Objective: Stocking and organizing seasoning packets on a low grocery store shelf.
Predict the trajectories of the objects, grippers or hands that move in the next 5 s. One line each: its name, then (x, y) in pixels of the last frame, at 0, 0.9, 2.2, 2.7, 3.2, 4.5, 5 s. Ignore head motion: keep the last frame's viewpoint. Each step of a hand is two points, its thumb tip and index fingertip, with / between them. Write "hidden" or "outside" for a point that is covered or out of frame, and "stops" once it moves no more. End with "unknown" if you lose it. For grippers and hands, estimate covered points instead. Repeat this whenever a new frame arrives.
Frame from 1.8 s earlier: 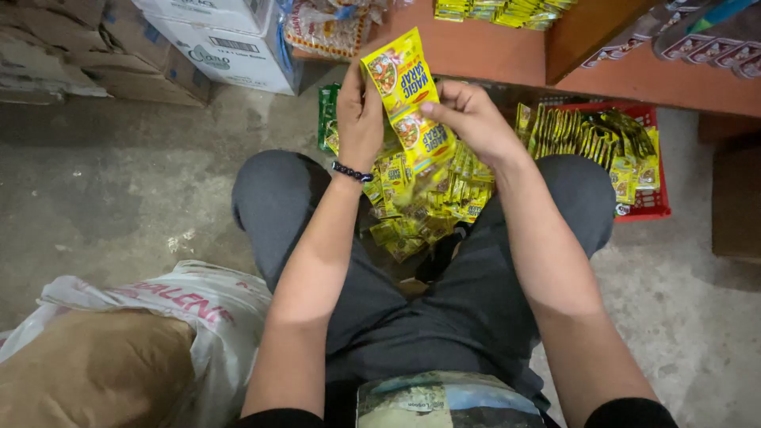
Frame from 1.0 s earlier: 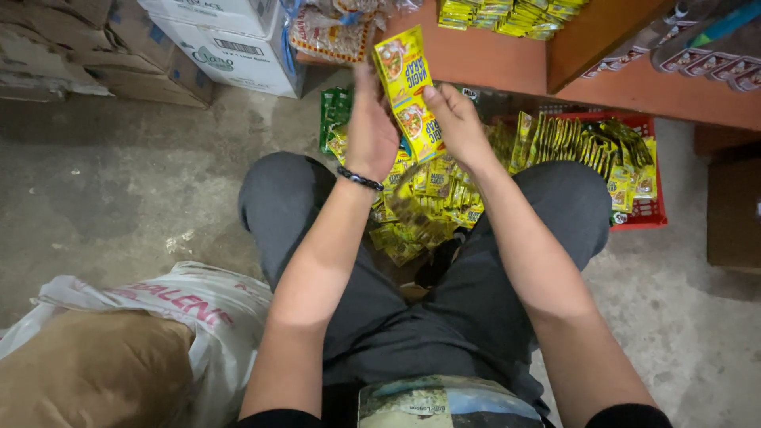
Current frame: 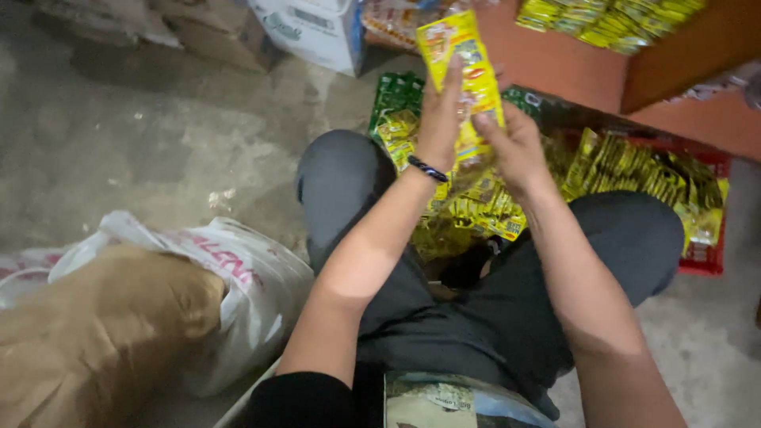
yellow Magic Sarap sachet strip: (466, 86) (439, 58) (567, 31) (596, 48) (600, 51) (530, 23) (500, 19)
left hand: (451, 59)/(470, 48) outside outside (569, 62)/(579, 34) (572, 53)/(568, 28) (534, 8)/outside outside
right hand: (479, 117)/(470, 113) (507, 187)/(487, 149) (606, 71)/(596, 42) (639, 40)/(638, 37) (652, 33)/(656, 19) (549, 48)/(539, 54) (492, 108)/(486, 89)

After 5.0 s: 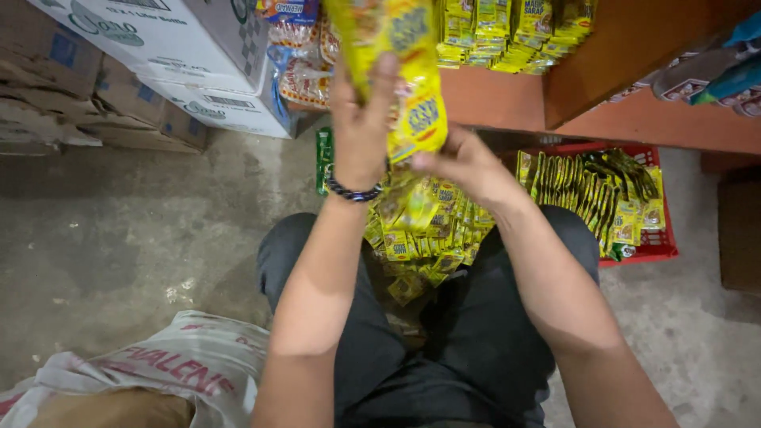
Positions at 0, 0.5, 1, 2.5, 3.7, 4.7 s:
yellow Magic Sarap sachet strip: (398, 83) (352, 108) (324, 115) (330, 119) (445, 90) (455, 90)
left hand: (391, 63)/(391, 43) (283, 41)/(298, 23) (209, 57)/(209, 42) (227, 32)/(246, 1) (412, 77)/(419, 52) (414, 74)/(432, 50)
right hand: (416, 161)/(407, 141) (408, 226)/(395, 198) (436, 206)/(436, 188) (410, 225)/(392, 200) (499, 116)/(497, 79) (496, 84)/(495, 51)

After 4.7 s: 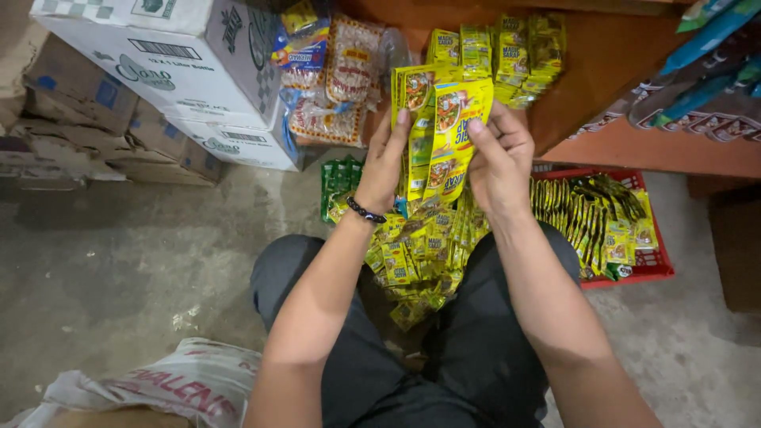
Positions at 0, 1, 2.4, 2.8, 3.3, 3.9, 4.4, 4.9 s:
yellow Magic Sarap sachet strip: (440, 128) (430, 134) (374, 117) (367, 140) (359, 141) (374, 147) (404, 126) (417, 130)
left hand: (404, 115)/(420, 96) (421, 129)/(420, 118) (353, 99)/(354, 96) (325, 93)/(325, 83) (298, 92)/(302, 84) (321, 95)/(309, 80) (373, 106)/(356, 82) (390, 114)/(371, 93)
right hand: (474, 122)/(472, 95) (446, 130)/(466, 91) (407, 174)/(396, 156) (415, 204)/(402, 190) (437, 243)/(414, 205) (465, 245)/(440, 199) (459, 201)/(447, 149) (459, 168)/(452, 130)

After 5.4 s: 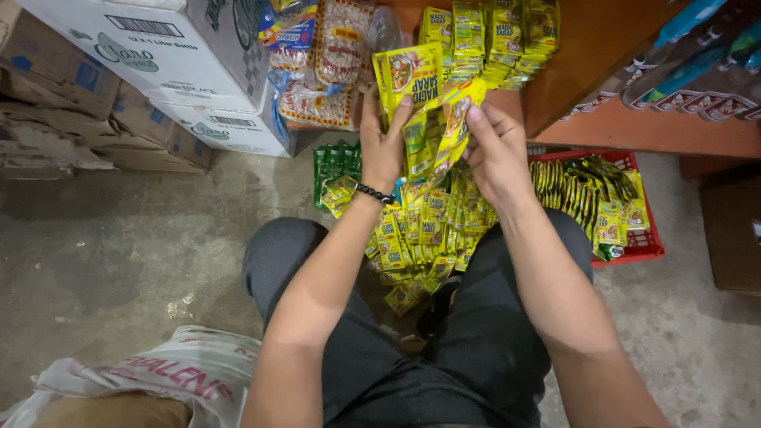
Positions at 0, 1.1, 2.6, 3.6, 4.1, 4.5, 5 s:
yellow Magic Sarap sachet strip: (426, 109) (431, 126) (410, 156) (433, 104) (449, 87) (448, 83) (434, 79)
left hand: (407, 99)/(392, 76) (401, 114)/(405, 111) (391, 146)/(403, 147) (416, 106)/(427, 98) (432, 87)/(429, 70) (429, 109)/(421, 95) (407, 102)/(401, 85)
right hand: (474, 110)/(457, 103) (441, 120)/(456, 83) (417, 153)/(433, 152) (451, 126)/(446, 104) (455, 120)/(460, 88) (451, 102)/(454, 94) (444, 100)/(448, 99)

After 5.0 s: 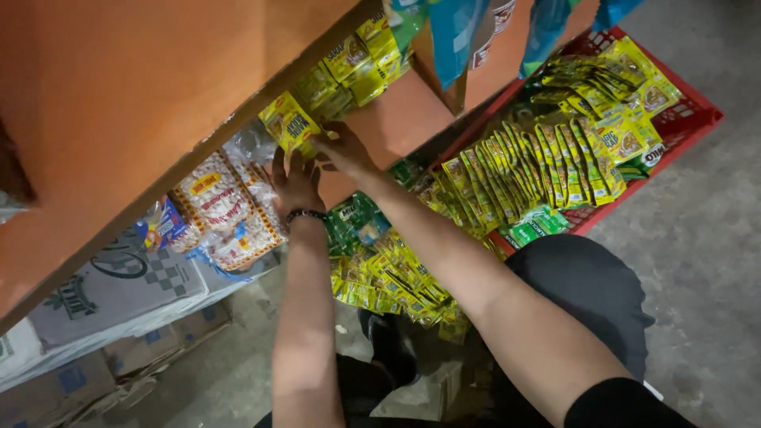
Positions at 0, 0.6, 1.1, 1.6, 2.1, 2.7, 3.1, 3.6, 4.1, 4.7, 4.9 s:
yellow Magic Sarap sachet strip: (293, 125) (297, 131) (308, 142) (308, 149) (267, 122) stops
yellow Magic Sarap sachet strip: hidden hidden hidden hidden hidden hidden (368, 276) (382, 270) (379, 268) (358, 292) (362, 298)
left hand: (292, 158)/(279, 147) (286, 145)/(272, 137) (294, 146)/(295, 143) (295, 163)/(287, 142) (286, 171)/(265, 168) (352, 268)/(345, 265) (379, 278)/(367, 286) (392, 278)/(388, 278) (399, 268)/(410, 270) (356, 260)/(360, 262) (374, 278)/(371, 272)
right hand: (312, 137)/(321, 125) (319, 143)/(320, 125) (324, 142)/(321, 123) (321, 146)/(320, 128) (323, 147)/(328, 134) (380, 188)/(378, 182) (384, 254)/(385, 251) (413, 277)/(406, 266) (403, 285)/(402, 273) (356, 270)/(377, 276) (352, 248)/(359, 261)

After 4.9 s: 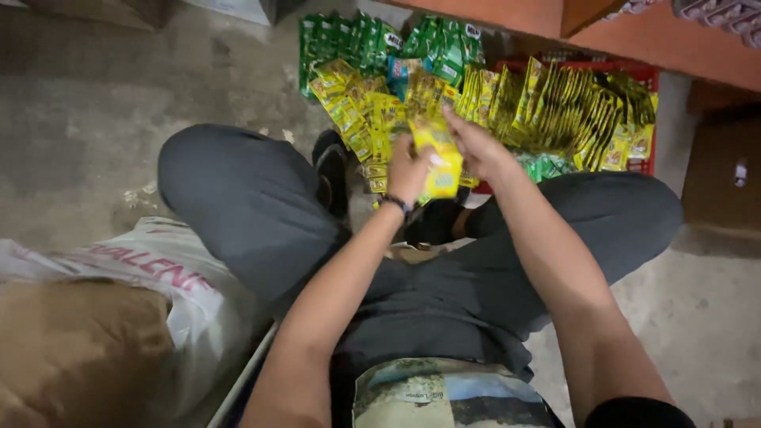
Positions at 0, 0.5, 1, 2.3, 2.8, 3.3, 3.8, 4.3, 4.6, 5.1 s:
yellow Magic Sarap sachet strip: (436, 155) (449, 149) (492, 120) (555, 122) (573, 81) (577, 4) (490, 12) (464, 9) (457, 4) outside
left hand: (433, 148)/(425, 142) (392, 107)/(428, 112) (471, 118)/(479, 130) (562, 160)/(575, 139) (425, 114)/(406, 56) (433, 20)/(431, 2) outside outside outside outside
right hand: (447, 108)/(428, 124) (464, 126)/(459, 128) (514, 76)/(495, 79) outside/(554, 59) outside outside outside/(621, 24) (450, 54)/outside (451, 29)/(454, 22) (462, 1)/outside

